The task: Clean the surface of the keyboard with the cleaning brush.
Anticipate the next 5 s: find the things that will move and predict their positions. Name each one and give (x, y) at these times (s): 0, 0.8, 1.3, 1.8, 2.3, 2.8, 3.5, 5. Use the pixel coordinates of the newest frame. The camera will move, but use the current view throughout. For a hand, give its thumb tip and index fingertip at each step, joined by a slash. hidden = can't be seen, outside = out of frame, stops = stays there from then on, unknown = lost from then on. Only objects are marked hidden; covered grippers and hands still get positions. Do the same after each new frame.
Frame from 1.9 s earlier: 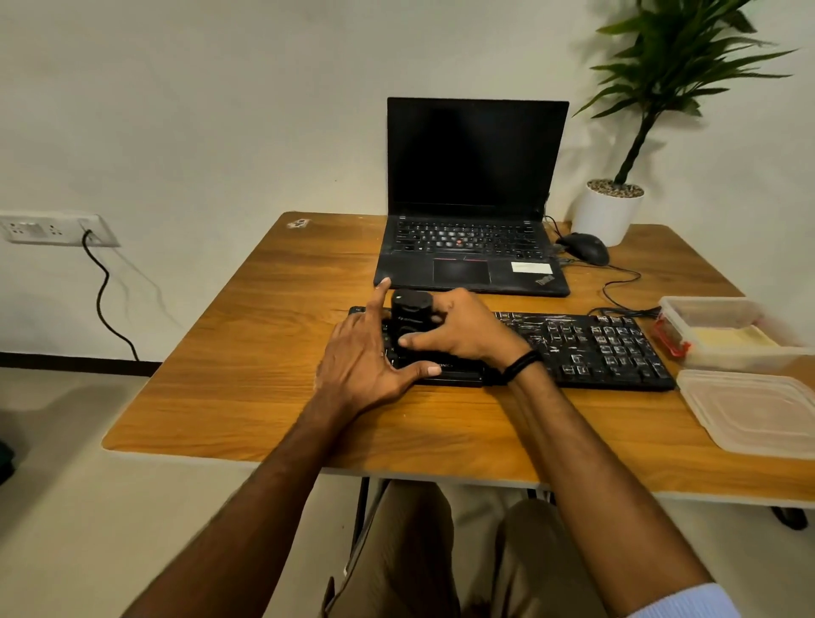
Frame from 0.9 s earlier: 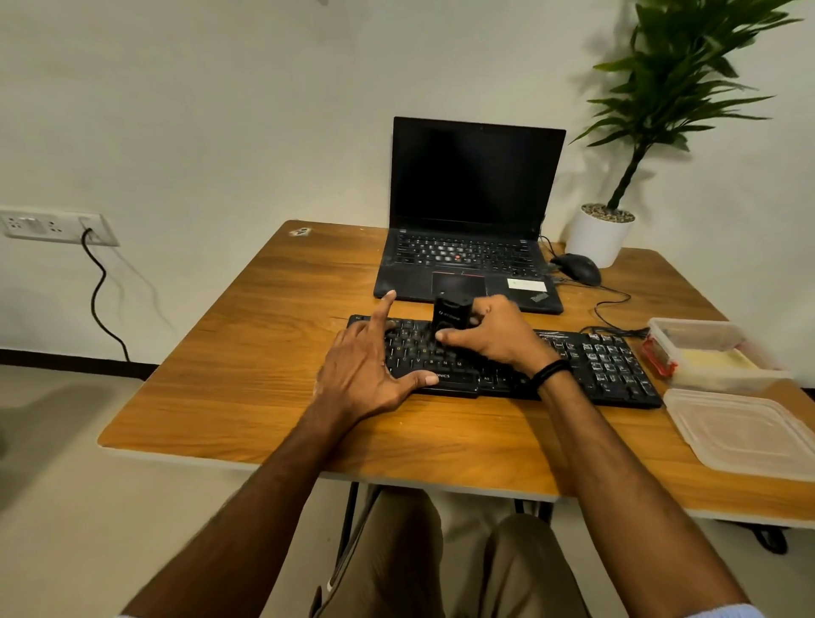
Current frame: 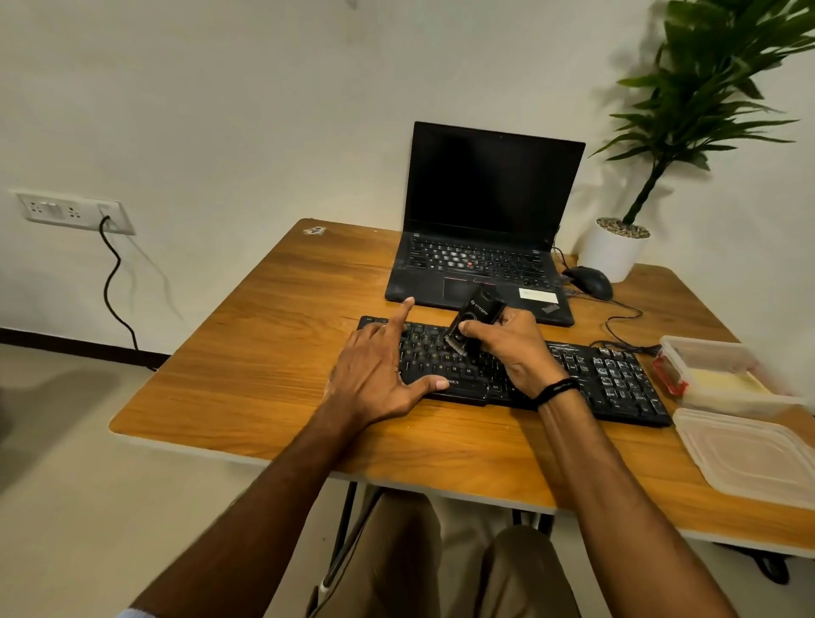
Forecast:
black cleaning brush: (475, 319) (472, 321) (463, 325) (478, 316) (462, 310) (430, 315) (446, 306) (506, 292)
left hand: (446, 376)/(403, 292) (461, 386)/(409, 292) (461, 385)/(408, 291) (460, 384)/(407, 291) (461, 385)/(407, 290) (459, 378)/(397, 283) (458, 374)/(389, 282) (464, 377)/(414, 289)
right hand: (460, 329)/(467, 317) (458, 340)/(466, 321) (446, 335)/(461, 328) (456, 327)/(475, 326) (442, 324)/(457, 319) (418, 333)/(428, 328) (431, 314)/(440, 306) (491, 302)/(510, 285)

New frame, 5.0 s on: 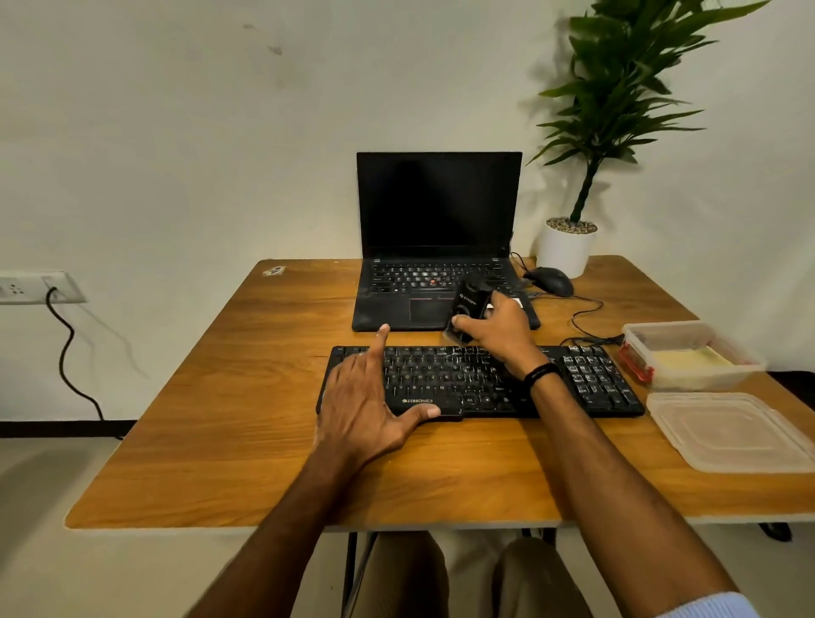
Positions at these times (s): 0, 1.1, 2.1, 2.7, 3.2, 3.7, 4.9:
black cleaning brush: (469, 307) (444, 320) (422, 316) (454, 311) (457, 331) (458, 341) (474, 371)
right hand: (455, 319)/(471, 300) (432, 331)/(439, 312) (409, 326)/(415, 317) (442, 322)/(450, 311) (443, 346)/(447, 327) (447, 359)/(452, 339) (469, 395)/(469, 373)

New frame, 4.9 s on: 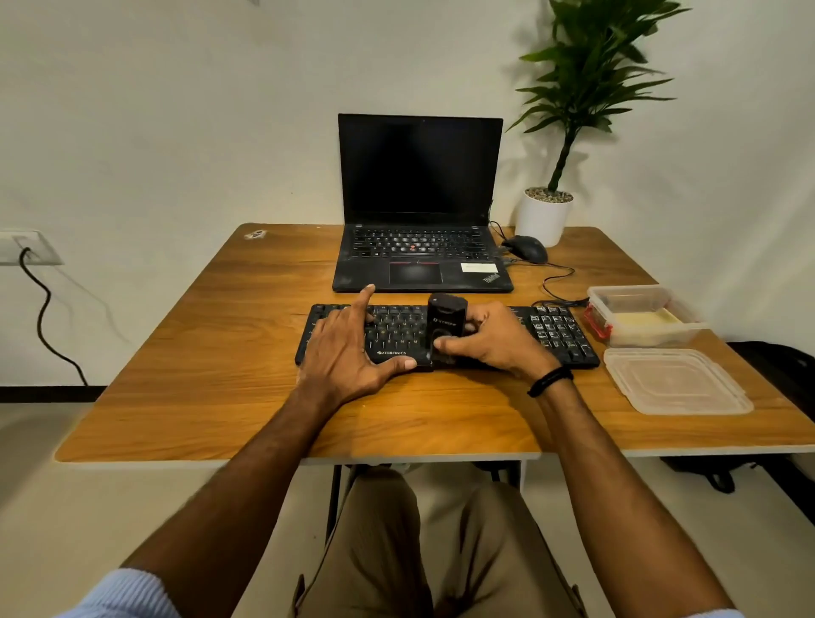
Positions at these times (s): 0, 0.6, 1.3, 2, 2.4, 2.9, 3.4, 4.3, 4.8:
black cleaning brush: (446, 324) (463, 319) (483, 306) (409, 307) (424, 285) (380, 309) (380, 301) (448, 270) (436, 273)
left hand: (414, 354)/(365, 282) (414, 354)/(363, 282) (413, 354)/(364, 282) (413, 352)/(362, 279) (414, 353)/(362, 278) (412, 354)/(353, 274) (413, 354)/(345, 270) (448, 361)/(394, 277) (448, 355)/(391, 276)
right hand: (440, 346)/(441, 326) (452, 336)/(454, 320) (470, 323)/(477, 307) (407, 322)/(408, 303) (413, 296)/(419, 279) (378, 324)/(377, 306) (378, 316)/(379, 299) (434, 282)/(444, 268) (426, 283)/(432, 270)

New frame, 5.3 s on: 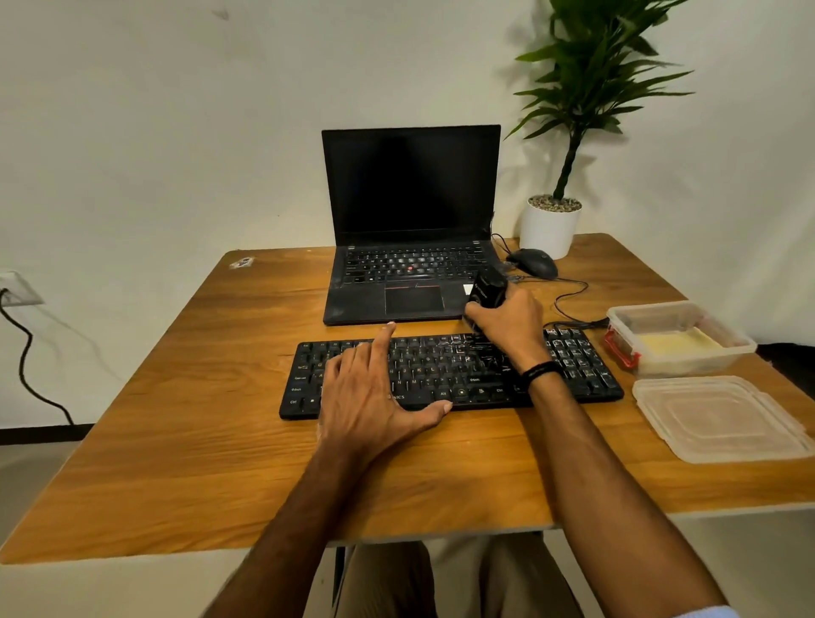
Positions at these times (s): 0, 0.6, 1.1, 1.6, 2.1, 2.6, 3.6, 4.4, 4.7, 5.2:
black cleaning brush: (485, 296) (472, 299) (448, 306) (443, 311) (440, 314) (462, 307) (482, 303) (512, 290) (469, 302) (450, 309)
right hand: (469, 306)/(478, 300) (458, 310)/(466, 306) (436, 315)/(444, 306) (431, 326)/(439, 309) (428, 326)/(435, 308) (449, 315)/(457, 302) (466, 310)/(475, 303) (497, 292)/(505, 293) (455, 311)/(462, 308) (436, 317)/(443, 314)

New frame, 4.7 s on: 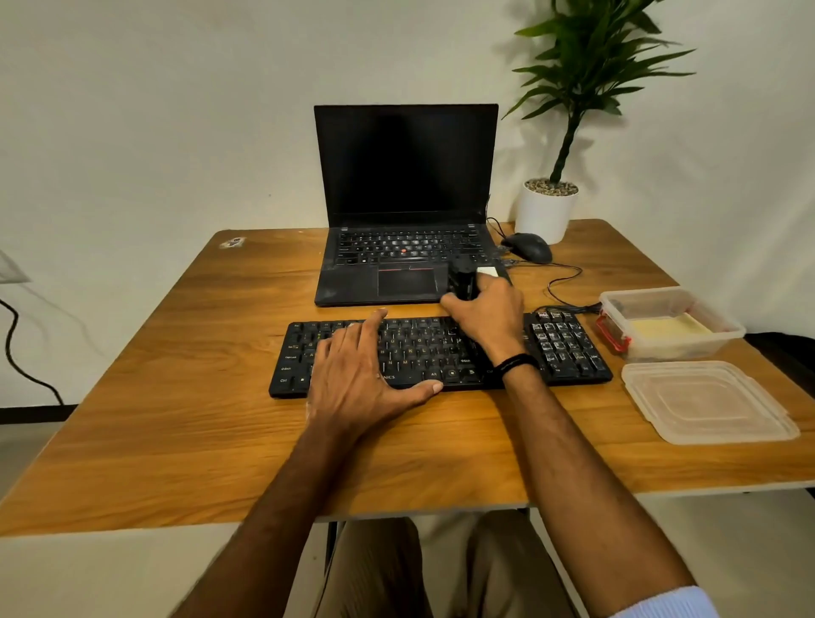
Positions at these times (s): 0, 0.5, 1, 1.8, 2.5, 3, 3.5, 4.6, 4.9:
black cleaning brush: (462, 284) (443, 291) (430, 288) (403, 298) (422, 311) (438, 300) (466, 293) (433, 324) (421, 331)
left hand: (439, 382)/(380, 307) (438, 380)/(379, 307) (439, 379)/(373, 299) (439, 379)/(368, 295) (438, 381)/(372, 298) stops
right hand: (447, 293)/(455, 290) (428, 298)/(436, 296) (415, 295)/(424, 285) (389, 311)/(400, 302) (415, 331)/(416, 314) (426, 317)/(432, 301) (450, 308)/(458, 296) (428, 345)/(425, 323) (417, 351)/(413, 330)

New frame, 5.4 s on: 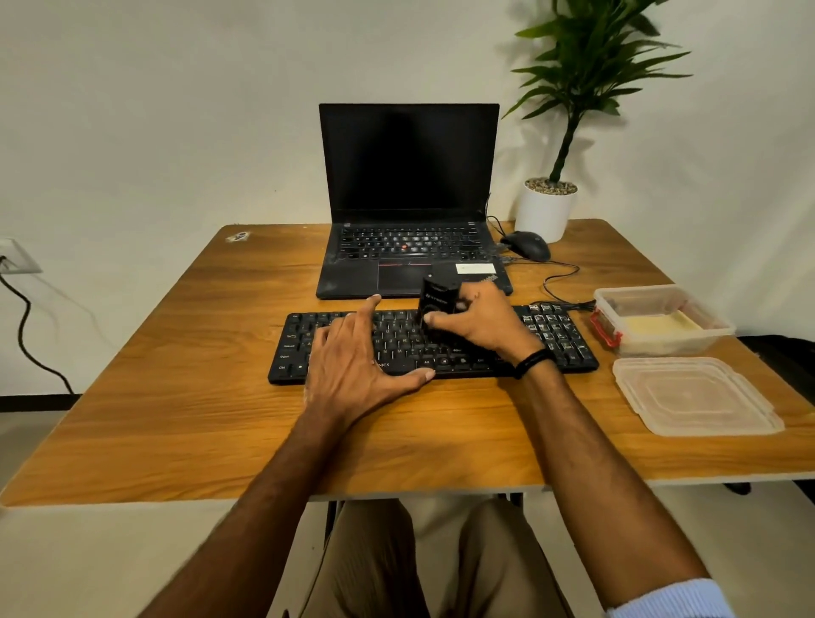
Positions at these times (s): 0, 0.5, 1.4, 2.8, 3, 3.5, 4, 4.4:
black cleaning brush: (438, 305) (473, 300) (490, 299) (479, 289) (477, 291) (533, 277) (511, 273) (499, 278)
left hand: (431, 369)/(372, 293) (433, 370)/(373, 296) (433, 370)/(374, 298) (463, 367)/(410, 299) (460, 367)/(408, 300) (460, 367)/(409, 306) stops
right hand: (427, 320)/(431, 303) (460, 318)/(466, 304) (476, 316)/(481, 299) (459, 299)/(471, 290) (461, 297)/(472, 291) (513, 280)/(522, 282) (496, 284)/(507, 282) (483, 286)/(494, 280)

